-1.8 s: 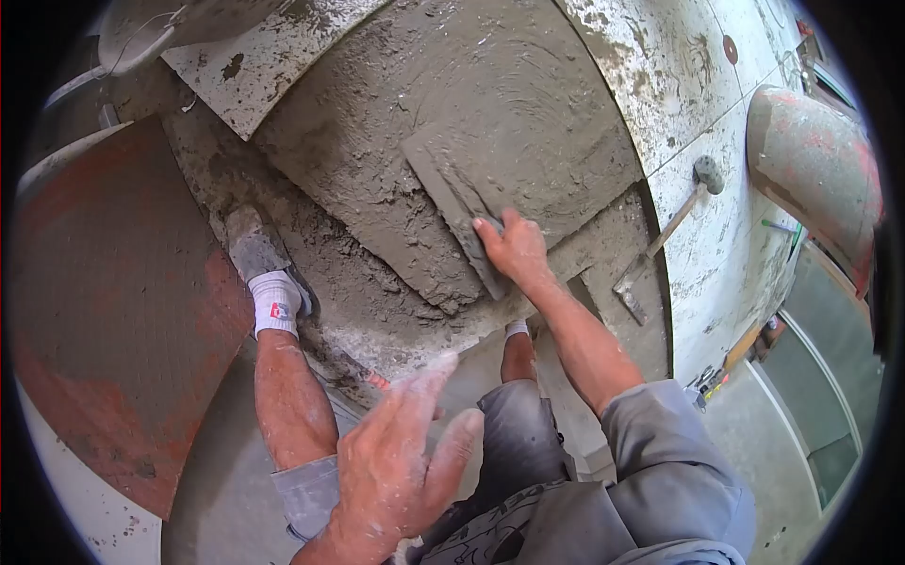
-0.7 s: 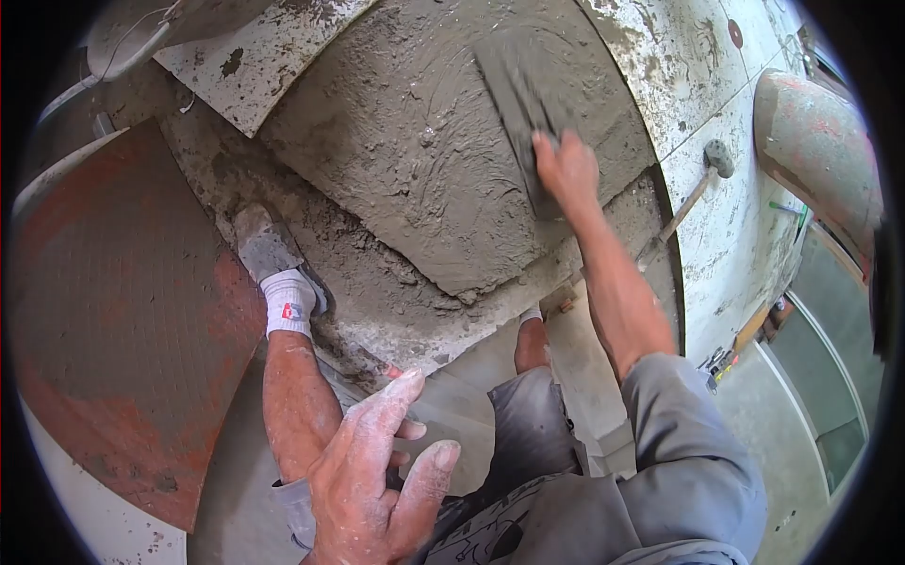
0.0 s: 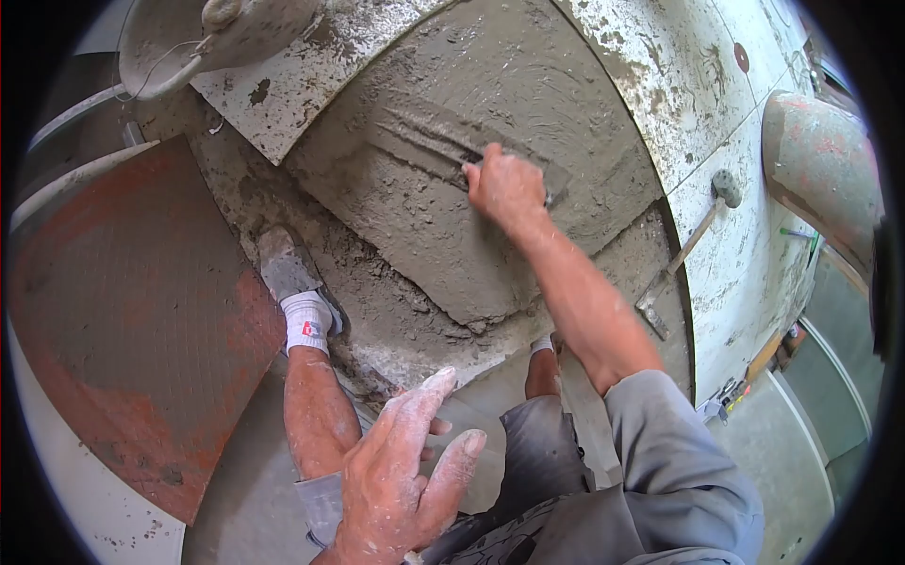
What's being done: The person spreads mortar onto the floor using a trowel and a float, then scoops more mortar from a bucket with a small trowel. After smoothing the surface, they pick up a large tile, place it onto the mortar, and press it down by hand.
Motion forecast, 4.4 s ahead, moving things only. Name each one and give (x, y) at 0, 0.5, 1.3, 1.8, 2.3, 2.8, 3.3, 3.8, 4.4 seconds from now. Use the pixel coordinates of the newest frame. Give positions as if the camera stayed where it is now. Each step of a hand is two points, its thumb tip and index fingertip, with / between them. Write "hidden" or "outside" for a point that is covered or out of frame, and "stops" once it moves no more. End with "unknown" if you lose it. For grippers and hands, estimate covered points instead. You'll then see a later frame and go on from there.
rectangular mortar float: (467, 155) (581, 163) (617, 180) (593, 246) (618, 172) (477, 127) (482, 255) (488, 105) (541, 41)
left hand: (477, 438)/(442, 380) (503, 441)/(482, 381) (544, 413)/(530, 364) (590, 398)/(570, 355) (554, 410)/(534, 364) (524, 416)/(495, 351) (482, 454)/(458, 388) (467, 459)/(437, 393) (477, 438)/(448, 372)
right hand: (466, 170)/(494, 168) (592, 163)/(605, 175) (627, 188)/(641, 196) (607, 265)/(619, 267) (627, 179)/(640, 189) (500, 135)/(524, 142) (497, 268)/(518, 256) (498, 119)/(528, 119) (556, 50)/(580, 68)

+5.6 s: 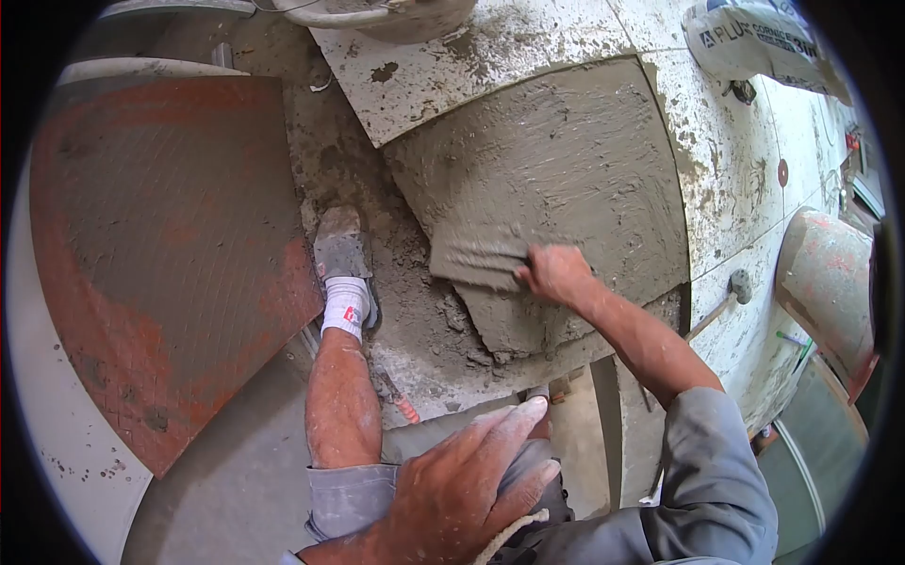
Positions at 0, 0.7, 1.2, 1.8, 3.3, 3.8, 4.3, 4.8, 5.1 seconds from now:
rectangular mortar float: (498, 260) (506, 168) (587, 138) (625, 142) (503, 307) (593, 306) (610, 309) (659, 271) (593, 299)
left hand: (555, 476)/(535, 407) (555, 472)/(541, 407) (564, 456)/(553, 395) (576, 442)/(568, 388) (555, 427)/(544, 381) (575, 422)/(567, 387) (583, 414)/(571, 386) (581, 406)/(568, 378) (592, 400)/(579, 372)
right hand: (522, 271)/(543, 266) (524, 185)/(548, 186) (604, 151)/(622, 163) (633, 152)/(650, 169) (526, 316)/(541, 308) (609, 321)/(624, 321) (620, 317)/(627, 322) (664, 279)/(666, 288) (608, 310)/(615, 314)

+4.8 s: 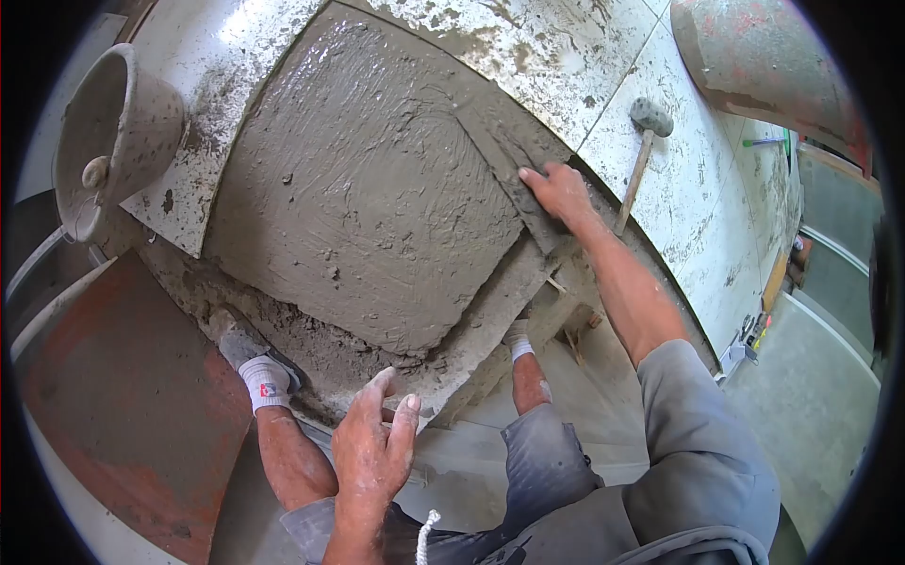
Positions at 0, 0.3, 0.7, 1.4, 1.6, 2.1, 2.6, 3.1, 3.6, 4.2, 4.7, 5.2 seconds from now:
rectangular mortar float: (516, 169) (447, 251) (511, 214) (371, 273) (399, 293) (289, 286) (303, 319) (349, 380) (304, 397) (185, 443) (155, 412) (176, 404)
small wooden-handled trowel: (95, 172) (95, 172) (95, 172) (95, 172) (95, 172) (95, 172) (95, 172) (95, 172) (95, 172) (95, 172) (57, 144) (70, 158)
left hand: (411, 403)/(386, 376) (427, 389)/(403, 361) (389, 386)/(370, 358) (343, 395)/(320, 361) (336, 392)/(316, 361) (332, 391)/(303, 364) (380, 423)/(328, 389) (343, 405)/(324, 394) (257, 398)/(281, 408) (154, 418)/(184, 433) (144, 418)/(174, 419) (169, 417)/(186, 408)
right hand: (522, 175)/(543, 180) (468, 252)/(492, 248) (505, 223)/(503, 253) (386, 288)/(413, 283) (411, 306)/(440, 307) (325, 325)/(334, 344) (335, 352)/(357, 357) (629, 412)/(554, 374) (577, 273)/(586, 271) (38, 199)/(50, 167) (55, 148)/(60, 125) (83, 175)/(91, 140)

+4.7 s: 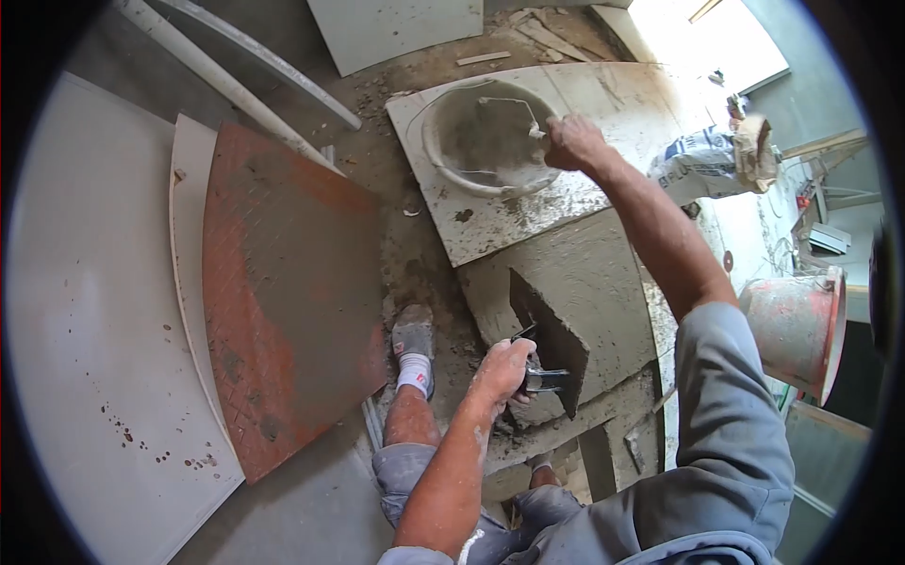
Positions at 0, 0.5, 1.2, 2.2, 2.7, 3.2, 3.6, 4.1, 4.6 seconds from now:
rectangular mortar float: (549, 343) (556, 349) (572, 360) (575, 372) (581, 366) (561, 360) (577, 369) (581, 361) (578, 386)
small wooden-handled trowel: (534, 130) (543, 160) (623, 394) (613, 328) (584, 405) (619, 345) (598, 343) (590, 404) (620, 373)
left hand: (531, 340)/(531, 354) (531, 351)/(546, 355) (552, 367)/(565, 368) (567, 391)/(569, 380) (564, 376)/(570, 380) (540, 368)/(552, 364) (555, 370)/(570, 367) (566, 375)/(570, 373) (569, 385)/(547, 375)
right hand: (553, 147)/(555, 134) (570, 201)/(571, 186) (643, 448)/(651, 433) (620, 381)/(623, 372) (618, 441)/(623, 428) (627, 405)/(631, 395) (613, 392)/(617, 383) (623, 438)/(628, 426) (640, 419)/(647, 408)

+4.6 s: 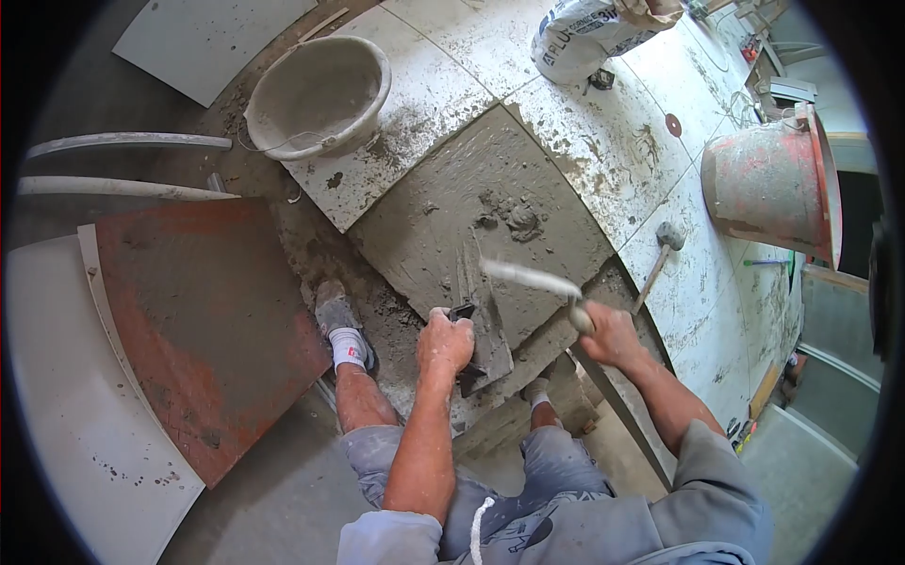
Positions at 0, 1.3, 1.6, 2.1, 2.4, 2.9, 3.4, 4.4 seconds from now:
rectangular mortar float: (481, 318) (455, 330) (430, 326) (425, 331) (461, 319) (473, 315) (645, 358) (791, 161)
small wooden-handled trowel: (549, 285) (514, 270) (499, 259) (459, 167) (345, 96) stops
left hand: (463, 321)/(442, 315) (459, 349)/(440, 333) (444, 345)/(426, 328) (430, 331)/(409, 323) (438, 325)/(413, 333) (496, 333)/(467, 328) (639, 374)/(620, 377) (787, 164)/(790, 168)
right hand: (583, 337)/(588, 322) (557, 303)/(556, 290) (547, 309)/(550, 293) (493, 234)/(494, 220) (387, 107)/(409, 102) (545, 357)/(547, 358) (686, 431)/(683, 436) (858, 253)/(859, 247)

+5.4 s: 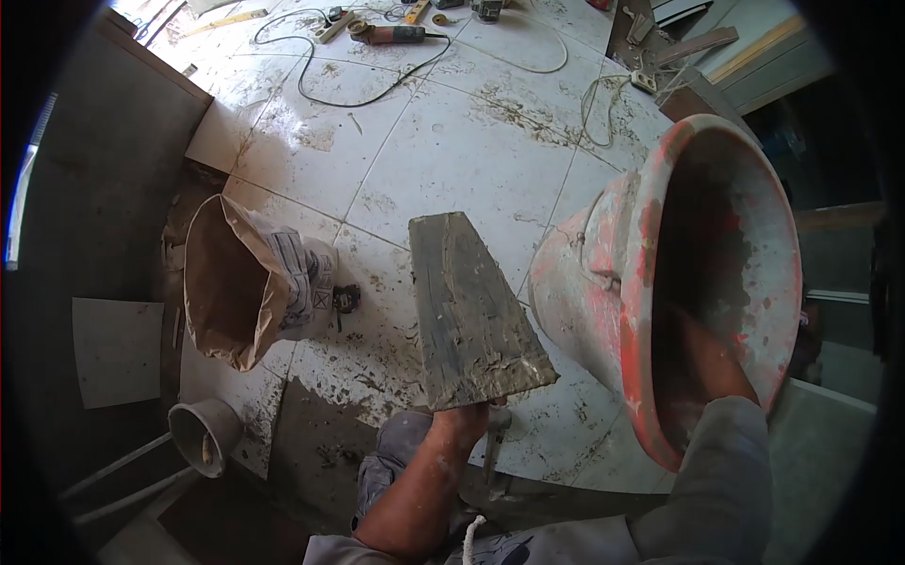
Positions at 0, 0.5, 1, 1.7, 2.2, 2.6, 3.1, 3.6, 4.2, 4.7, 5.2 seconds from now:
rectangular mortar float: (470, 314) (467, 400) outside outside outside outside outside outside (450, 564) (374, 488) (357, 493)
dirty wet sponge: hidden hidden (724, 555) (316, 529) (335, 543) outside (725, 533) hidden hidden hidden hidden
left hand: (441, 361)/(470, 343) (469, 434)/(493, 439) outside outside outside outside outside outside outside (334, 543)/(331, 531) (313, 539)/(311, 529)
right hand: (683, 296)/(684, 271) (665, 343)/(661, 324) outside/(724, 543) (313, 538)/(315, 518) (327, 549)/(326, 529) outside/(443, 552) (724, 561)/(711, 504) outside outside (374, 490)/(389, 485) (356, 502)/(366, 500)

